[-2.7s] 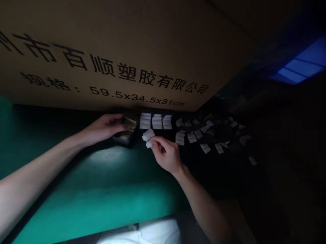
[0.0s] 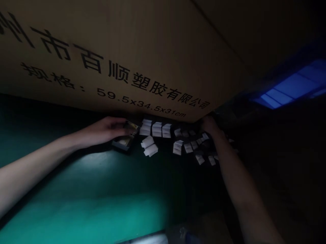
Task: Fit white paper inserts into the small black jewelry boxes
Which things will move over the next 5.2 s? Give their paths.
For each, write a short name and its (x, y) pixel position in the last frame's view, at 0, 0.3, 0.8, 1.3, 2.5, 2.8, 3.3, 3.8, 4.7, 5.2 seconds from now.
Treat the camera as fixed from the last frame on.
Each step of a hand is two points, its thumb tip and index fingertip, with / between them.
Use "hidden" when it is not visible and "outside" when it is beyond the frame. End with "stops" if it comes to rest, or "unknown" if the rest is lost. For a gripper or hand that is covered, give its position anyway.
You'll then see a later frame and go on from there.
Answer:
small black hinged jewelry box: (126, 135) (126, 135) (127, 136) hidden (139, 141) (136, 150) (140, 140) (142, 139) (140, 138) (140, 136)
white flat lid insert: hidden (208, 125) (148, 141) (147, 142) (149, 138) (141, 142) (145, 142) (138, 144) (133, 143) (135, 138)
right hand: (200, 123)/(197, 119) (210, 126)/(208, 120) (153, 140)/(155, 134) (154, 147)/(150, 145) (152, 146)/(146, 142) (139, 154)/(134, 142) (148, 148)/(142, 147) (137, 157)/(131, 148) (137, 156)/(132, 145) (139, 154)/(134, 142)

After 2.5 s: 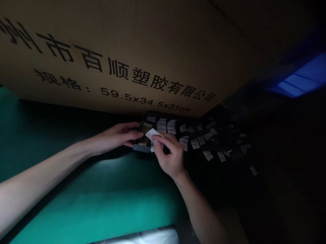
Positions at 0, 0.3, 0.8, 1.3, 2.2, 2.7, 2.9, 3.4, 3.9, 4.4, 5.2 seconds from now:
small black hinged jewelry box: (144, 138) (141, 146) (145, 137) (146, 136) (145, 134) (144, 133) (144, 132) (144, 131) (143, 133) (144, 135) (133, 127)
white flat lid insert: (153, 134) (145, 138) (149, 138) (142, 140) (138, 139) (139, 135) (139, 134) (138, 134) (141, 132) (141, 133) (133, 123)
left hand: (143, 134)/(143, 125) (147, 140)/(148, 131) (144, 138)/(146, 127) (144, 145)/(151, 126) (145, 141)/(150, 125) (143, 136)/(149, 120) (142, 135)/(148, 120) (143, 132)/(147, 116) (141, 134)/(146, 121) (140, 138)/(146, 123) (140, 129)/(138, 119)
right hand: (156, 142)/(150, 138) (143, 149)/(138, 138) (152, 144)/(146, 143) (142, 153)/(135, 144) (142, 152)/(137, 141) (144, 150)/(138, 138) (144, 150)/(139, 137) (144, 150)/(138, 137) (147, 147)/(141, 135) (146, 148)/(141, 133) (166, 140)/(158, 133)

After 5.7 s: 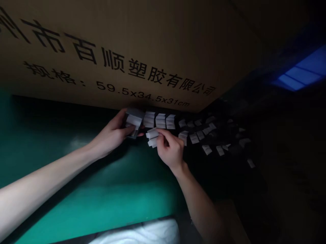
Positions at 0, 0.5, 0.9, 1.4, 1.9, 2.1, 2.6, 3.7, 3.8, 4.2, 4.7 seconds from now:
small black hinged jewelry box: (133, 123) (136, 126) (134, 124) (135, 127) (131, 129) (132, 128) (141, 134) (139, 148) (139, 149) (132, 144) (142, 133)
white double-ridged ring insert: (152, 138) (152, 138) (152, 138) (151, 140) (149, 144) (148, 145) (160, 133) (144, 140) (145, 140) (146, 149) (152, 142)
white flat lid insert: (134, 121) (137, 125) (134, 122) (136, 124) (134, 125) (135, 124) (138, 130) hidden hidden hidden hidden
left hand: (140, 125)/(140, 114) (139, 130)/(143, 112) (137, 129)/(140, 116) (131, 116)/(139, 117) (129, 115)/(135, 116) (130, 112)/(134, 116) (138, 117)/(144, 123) (146, 132)/(145, 134) (146, 131)/(145, 134) (145, 130)/(147, 147) (140, 117)/(148, 127)
right hand: (162, 134)/(154, 131) (160, 135)/(152, 133) (160, 137)/(149, 132) (154, 146)/(146, 131) (150, 151)/(147, 138) (147, 152)/(145, 138) (160, 138)/(159, 127) (148, 149)/(143, 134) (149, 150)/(143, 135) (141, 160)/(138, 141) (146, 146)/(149, 133)

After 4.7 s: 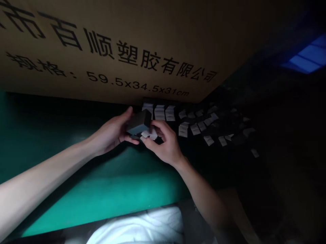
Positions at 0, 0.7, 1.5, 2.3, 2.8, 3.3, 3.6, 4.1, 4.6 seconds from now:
small black hinged jewelry box: (139, 125) (136, 124) (135, 129) (139, 130) (141, 128) (123, 114) (123, 115) (127, 117) (140, 123)
white double-ridged ring insert: (149, 134) (160, 126) (152, 142) hidden hidden (146, 139) (146, 139) (148, 133) (149, 129)
white flat lid insert: hidden (134, 121) (135, 124) (140, 124) (142, 124) (122, 107) (123, 109) (126, 112) hidden
left hand: (135, 108)/(145, 119) (129, 108)/(145, 116) (133, 111)/(144, 121) (138, 119)/(136, 131) (140, 121)/(136, 132) (115, 95)/(129, 103) (115, 97)/(129, 106) (122, 101)/(132, 107) (136, 116)/(144, 109)
right hand: (143, 138)/(146, 125) (156, 130)/(156, 121) (144, 144)/(140, 134) (137, 146)/(131, 140) (145, 141)/(134, 139) (149, 137)/(148, 131) (140, 150)/(139, 128) (150, 138)/(146, 120) (151, 134)/(149, 124)

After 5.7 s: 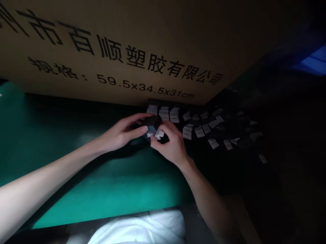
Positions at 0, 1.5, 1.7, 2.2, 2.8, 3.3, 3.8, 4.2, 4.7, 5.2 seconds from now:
small black hinged jewelry box: (151, 126) (150, 125) (150, 124) (147, 122) (148, 123) (147, 122) (148, 120) (149, 121) (148, 123) (148, 125)
white double-ridged ring insert: (157, 134) (158, 133) (157, 134) (151, 129) (152, 130) (150, 127) (147, 125) (147, 127) stops
left hand: (149, 129)/(154, 115) (149, 129)/(152, 116) (148, 128)/(151, 114) (142, 117)/(147, 110) (147, 122)/(149, 111) (142, 114)/(147, 111) (149, 132)/(147, 107) (148, 136)/(149, 107) stops
right hand: (154, 136)/(154, 133) (151, 137)/(155, 129) (150, 136)/(153, 129) (153, 134)/(152, 127) (152, 134)/(153, 126) (151, 133)/(151, 120) (155, 131)/(148, 126) (152, 134)/(147, 129) (154, 135)/(144, 132) (152, 138)/(145, 136)

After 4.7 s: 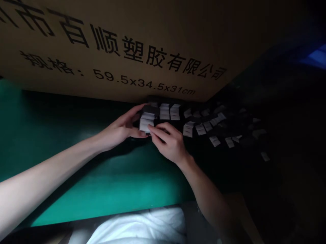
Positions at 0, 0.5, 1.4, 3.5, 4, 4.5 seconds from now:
small black hinged jewelry box: (148, 121) (147, 123) (144, 119) (130, 117) (130, 116) (136, 118)
white double-ridged ring insert: (146, 125) (145, 127) (144, 124) (129, 123) (129, 122) (136, 122)
white flat lid insert: (148, 116) (148, 120) (145, 112) (133, 113) (133, 113) (138, 112)
left hand: (148, 134)/(151, 104) (149, 135)/(151, 104) (147, 119)/(145, 106) (135, 106)/(135, 108) (135, 106)/(135, 106) (133, 108)/(136, 104)

